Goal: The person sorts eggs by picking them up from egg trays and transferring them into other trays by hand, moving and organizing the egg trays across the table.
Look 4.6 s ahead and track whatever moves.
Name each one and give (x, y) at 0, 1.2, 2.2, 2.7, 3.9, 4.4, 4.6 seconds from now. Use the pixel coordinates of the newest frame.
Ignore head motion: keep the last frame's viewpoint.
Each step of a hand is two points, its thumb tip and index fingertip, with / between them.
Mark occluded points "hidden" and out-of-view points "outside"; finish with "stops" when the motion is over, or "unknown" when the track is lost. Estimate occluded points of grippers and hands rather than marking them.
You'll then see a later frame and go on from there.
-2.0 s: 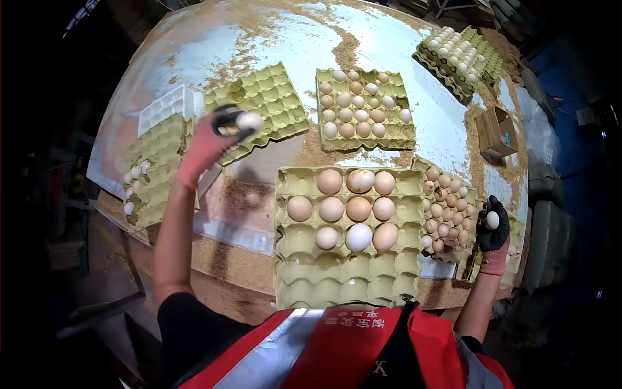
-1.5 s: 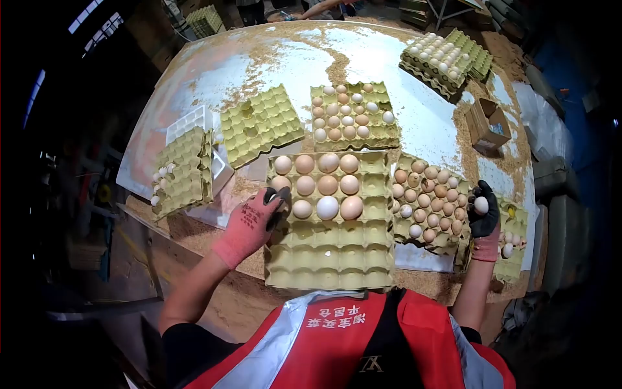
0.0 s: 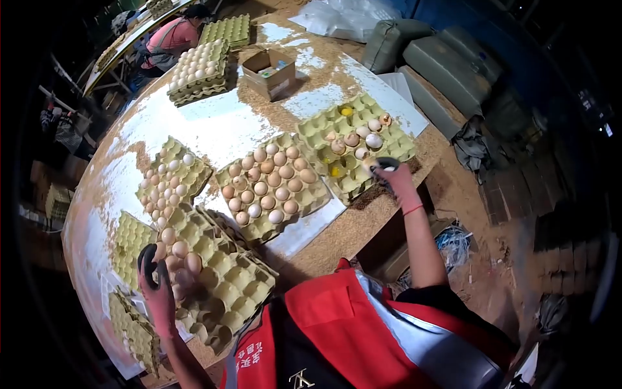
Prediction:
white egg: (387, 170) (382, 151) stops
brown egg: (167, 213) (167, 213) (167, 213) (167, 213) hidden (115, 248) (140, 316)
brown egg: (173, 201) (173, 201) (173, 201) (173, 201) hidden (110, 229) (132, 295)
white egg: (187, 160) (187, 160) (187, 160) (187, 160) (188, 161) (199, 145) (207, 223)
off-white egg: (179, 191) (179, 191) (179, 191) (179, 191) hidden (213, 157) (209, 211)
brown egg: (172, 183) (172, 183) (172, 183) (172, 183) hidden (195, 159) (193, 172)
left hand: (160, 262)/(153, 246) (300, 207)/(308, 208) (123, 296)/(126, 287) (137, 226)/(139, 225) (175, 206)/(172, 191) (105, 234)/(114, 223) (121, 298)/(131, 284)
right hand: (373, 170)/(375, 162) (319, 220)/(302, 194) (224, 204)/(218, 194) (183, 188)/(177, 181) (186, 155)/(181, 152) (191, 141)/(189, 154) (191, 236)/(189, 222)

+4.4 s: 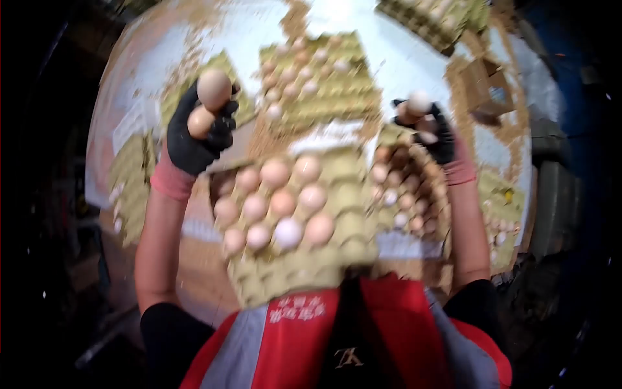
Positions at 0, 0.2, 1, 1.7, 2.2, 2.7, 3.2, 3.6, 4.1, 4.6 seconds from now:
brown egg: (201, 123) (184, 254) hidden hidden hidden hidden (296, 254) stops
brown egg: (214, 88) (190, 224) (318, 266) hidden hidden hidden hidden (326, 250) stops
white egg: (419, 103) (390, 229) (351, 223) stops
off-white egg: (426, 136) (417, 230) (340, 165) (338, 158) stops
brown egg: (406, 115) (397, 128) (344, 198) (344, 187) stops
cream egg: (274, 112) (274, 112) (274, 112) (274, 112) (272, 98) (248, 143) (219, 215) (199, 287) (207, 310) hidden
pale pinkish egg: (291, 90) (291, 90) (291, 90) (291, 90) hidden hidden hidden (206, 261) (215, 301) (238, 265)
off-white egg: (310, 88) (310, 88) (310, 88) hidden hidden hidden hidden (420, 239) hidden hidden
cream egg: (289, 75) (289, 75) (289, 75) (289, 75) (289, 70) (289, 66) (290, 62) (389, 240) (354, 245) (354, 245)
cream egg: (306, 73) (306, 73) (306, 73) (306, 73) hidden hidden hidden (394, 225) (280, 278) (261, 270)
left hand: (200, 95)/(231, 89) (172, 232)/(200, 210) (321, 291)/(328, 275) (271, 122)/(279, 107) (273, 114)/(281, 102) (286, 73)/(284, 71) (250, 60)/(263, 56) (199, 279)/(202, 248) (223, 317)/(205, 292) (253, 301)/(230, 283)
right hand: (434, 105)/(406, 102) (390, 257)/(382, 218) (329, 178)/(328, 152) (306, 93)/(302, 84) (290, 101)/(292, 87) (314, 76)/(310, 60) (310, 59)/(309, 61) (395, 265)/(388, 228) (296, 310)/(272, 297) (273, 311)/(252, 300)

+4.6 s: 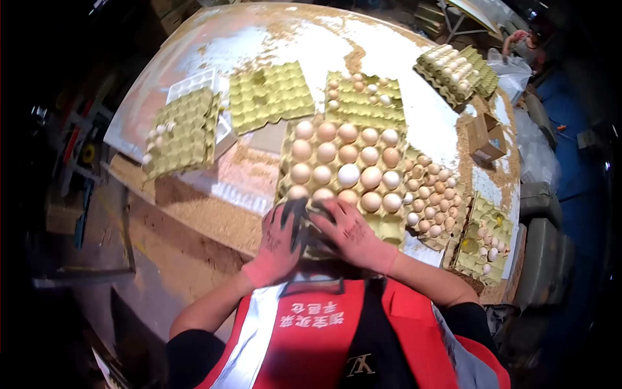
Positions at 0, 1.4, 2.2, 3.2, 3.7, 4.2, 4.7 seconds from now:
off-white egg: (346, 77) (346, 77) (346, 77) (349, 123) (368, 222) stops
light brown egg: (357, 77) (360, 75) (346, 57) (348, 108) (347, 166) (345, 221) (345, 221)
brown egg: (358, 86) hidden (342, 61) (344, 110) (329, 174) (313, 240) (352, 247)
brown egg: (383, 81) (384, 80) hidden (429, 201) (389, 223) stops
white egg: (372, 88) hidden hidden (434, 175) (430, 208) (405, 227) (377, 246)
white egg: (385, 99) hidden hidden (445, 202) (428, 215) (410, 228) (390, 241)
left hand: (297, 235)/(290, 202) (367, 69)/(362, 70) (353, 56)/(354, 56) (370, 117)/(362, 114) (366, 231)/(379, 214) (331, 235)/(337, 219) (338, 245)/(352, 224)
right hand: (323, 238)/(315, 211) (372, 93)/(374, 85) (390, 81)/(389, 73) (443, 194)/(432, 178) (417, 236)/(421, 211) (381, 266)/(379, 244) (431, 165)/(431, 152)

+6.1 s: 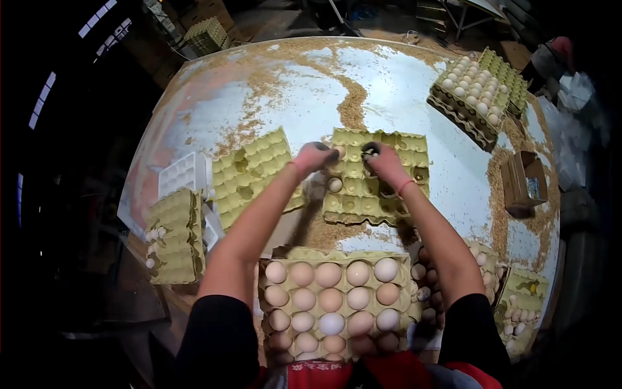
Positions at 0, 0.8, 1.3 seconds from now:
beige egg: (370, 154) (389, 216) hidden
light brown egg: (337, 152) (234, 365) hidden
left hand: (335, 155)/(328, 154) (233, 367)/(237, 349) outside/(277, 380)
right hand: (365, 156)/(366, 153) (393, 233)/(384, 206) outside

